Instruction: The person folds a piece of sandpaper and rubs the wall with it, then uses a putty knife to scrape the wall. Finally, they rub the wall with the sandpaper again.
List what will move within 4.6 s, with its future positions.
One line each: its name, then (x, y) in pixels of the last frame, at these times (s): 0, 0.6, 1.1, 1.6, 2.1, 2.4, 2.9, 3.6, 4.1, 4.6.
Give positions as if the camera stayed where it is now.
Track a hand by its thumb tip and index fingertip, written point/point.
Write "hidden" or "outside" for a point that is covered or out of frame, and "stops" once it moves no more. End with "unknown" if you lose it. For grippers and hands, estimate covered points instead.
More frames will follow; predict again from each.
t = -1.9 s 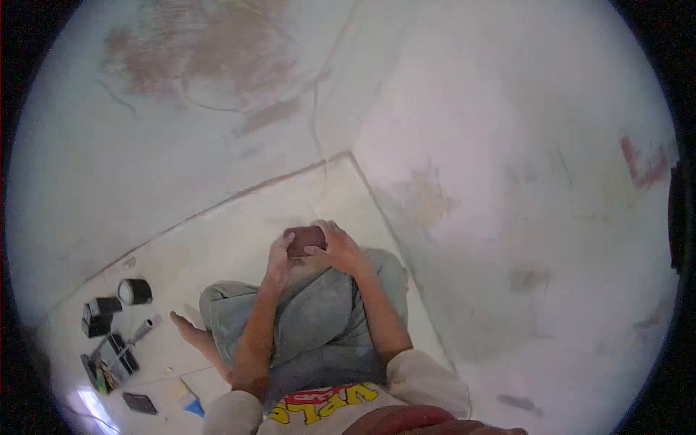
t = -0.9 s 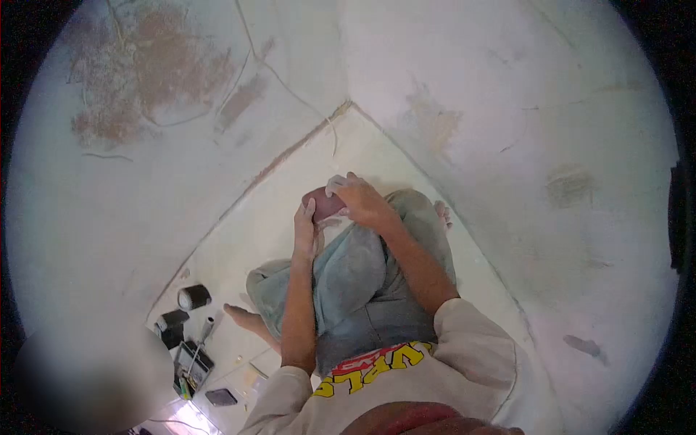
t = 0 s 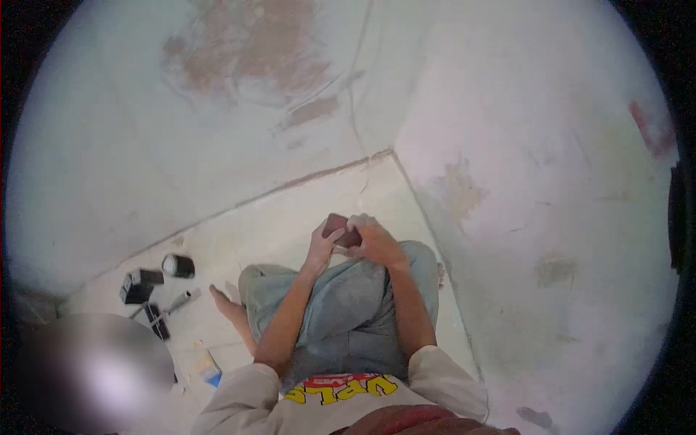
reddish-brown sandpaper with white backing: (343, 231) (339, 214) (340, 215) (337, 229) (335, 227) (337, 229) (340, 231) (342, 231) (338, 233) (334, 230)
left hand: (341, 224)/(341, 217) (333, 216)/(333, 201) (337, 212)/(338, 211) (337, 214)/(336, 212) (334, 214)/(336, 211) (338, 215)/(338, 212) (340, 216)/(342, 215) (339, 214)/(342, 212) (336, 216)/(341, 218) (333, 215)/(336, 215)
right hand: (348, 247)/(353, 223) (336, 224)/(349, 210) (342, 223)/(351, 215) (345, 222)/(346, 219) (347, 219)/(349, 214) (346, 220)/(350, 215) (348, 225)/(353, 218) (347, 222)/(350, 218) (346, 228)/(352, 224) (344, 226)/(351, 218)

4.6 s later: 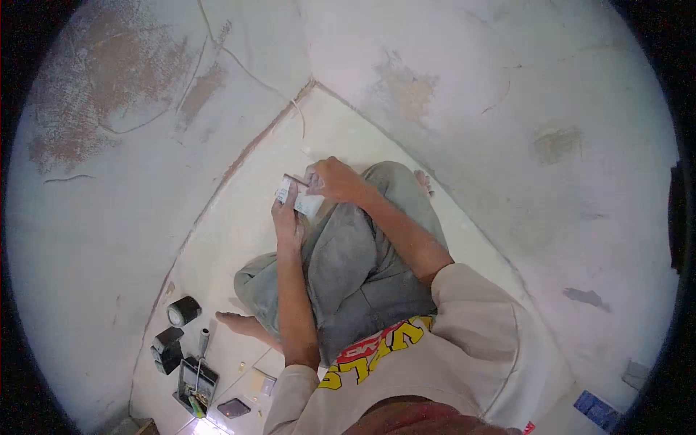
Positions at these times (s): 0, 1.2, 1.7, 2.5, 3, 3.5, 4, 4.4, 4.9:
left hand: (291, 182)/(294, 180) (285, 181)/(291, 178) (285, 181)/(288, 180) (282, 182)/(285, 179) (268, 184)/(276, 175) stops

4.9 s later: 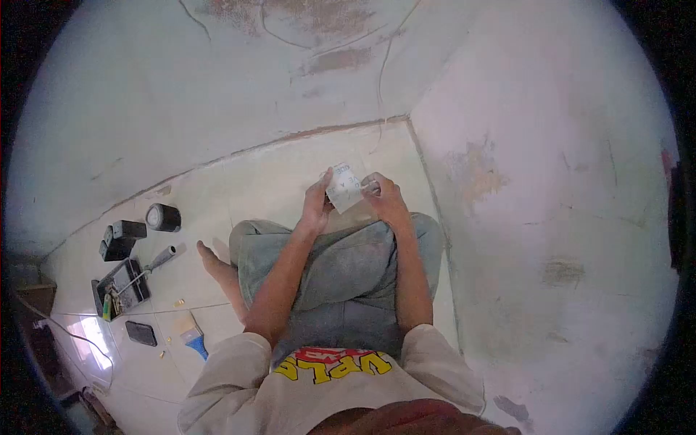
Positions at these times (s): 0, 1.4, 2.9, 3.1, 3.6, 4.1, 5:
reddish-brown sandpaper with white backing: (344, 187) (359, 176) (354, 180) (356, 181) (358, 183) (358, 183) (362, 172)
left hand: (330, 167)/(340, 169) (352, 181)/(351, 167) (350, 179)/(353, 179) stops
right hand: (364, 187)/(367, 180) (358, 182)/(363, 168) (367, 169)/(370, 162) (366, 169)/(369, 166) (369, 170)/(373, 165) (367, 170)/(371, 166) (366, 172)/(374, 159)

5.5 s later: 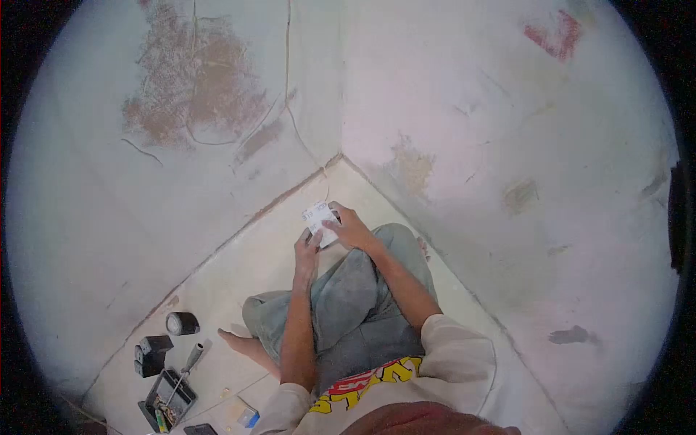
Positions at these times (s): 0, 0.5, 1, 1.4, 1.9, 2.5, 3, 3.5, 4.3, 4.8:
reddish-brown sandpaper with white backing: (321, 223) (320, 241) (320, 238) (321, 221) (428, 131) (394, 123) (475, 189) (376, 110) (373, 101) (447, 171)
left hand: (317, 226)/(321, 222) (322, 245)/(322, 240) (263, 282)/(258, 275) (306, 245)/(310, 234) (310, 234)/(319, 232) (312, 240)/(318, 239) (310, 238)/(315, 237) (307, 242)/(308, 241) (306, 239)/(308, 239) (311, 237)/(313, 235)
right hand: (323, 223)/(326, 207) (321, 258)/(308, 234) (327, 236)/(314, 229) (322, 224)/(308, 211) (434, 158)/(418, 137) (402, 143)/(390, 121) (477, 209)/(466, 184) (381, 127)/(371, 110) (379, 119)/(369, 98) (446, 187)/(435, 162)

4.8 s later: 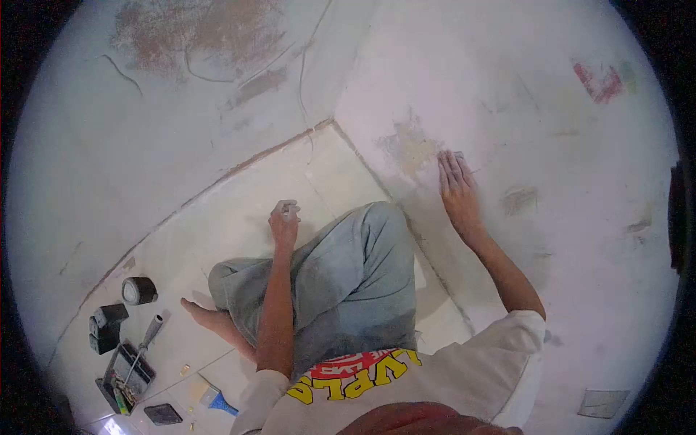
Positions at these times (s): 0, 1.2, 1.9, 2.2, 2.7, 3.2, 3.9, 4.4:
reddish-brown sandpaper with white backing: (452, 164) (391, 78) (431, 125) (408, 101) (439, 132) (447, 160) (404, 100) (439, 136)
left hand: (293, 202)/(295, 200) (278, 208)/(282, 205) (284, 207)/(286, 204) (276, 212)/(276, 206) (300, 214)/(298, 208) (288, 216)/(284, 210) (280, 217)/(277, 211) (284, 214)/(284, 210)
right hand: (447, 179)/(443, 153) (392, 98)/(392, 79) (429, 145)/(427, 120) (409, 123)/(405, 101) (434, 150)/(432, 124) (443, 177)/(441, 152) (403, 119)/(401, 97) (434, 154)/(433, 128)

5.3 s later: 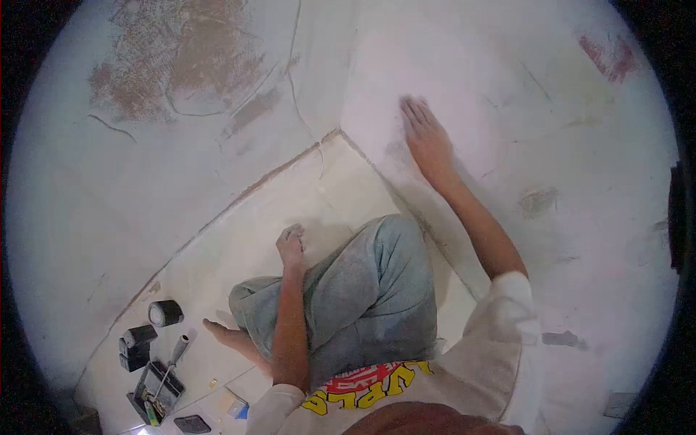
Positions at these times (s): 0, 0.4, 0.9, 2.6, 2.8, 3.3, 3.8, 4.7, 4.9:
reddish-brown sandpaper with white backing: (413, 108) (419, 135) (454, 176) (381, 152) (357, 157) (350, 150) (417, 124) (427, 148) (426, 145)
left hand: (296, 226)/(299, 223) (289, 226)/(291, 223) (292, 223)/(297, 222) (308, 223)/(305, 219) (278, 229)/(281, 228) (285, 226)/(288, 226) (292, 227)/(300, 223) (284, 222)/(292, 221) (293, 220)/(301, 218)
right hand: (413, 132)/(408, 106) (419, 154)/(413, 130) (448, 191)/(444, 165) (377, 149)/(385, 133) (355, 142)/(367, 126) (354, 148)/(353, 139) (425, 143)/(403, 120) (426, 170)/(418, 148) (428, 165)/(416, 143)

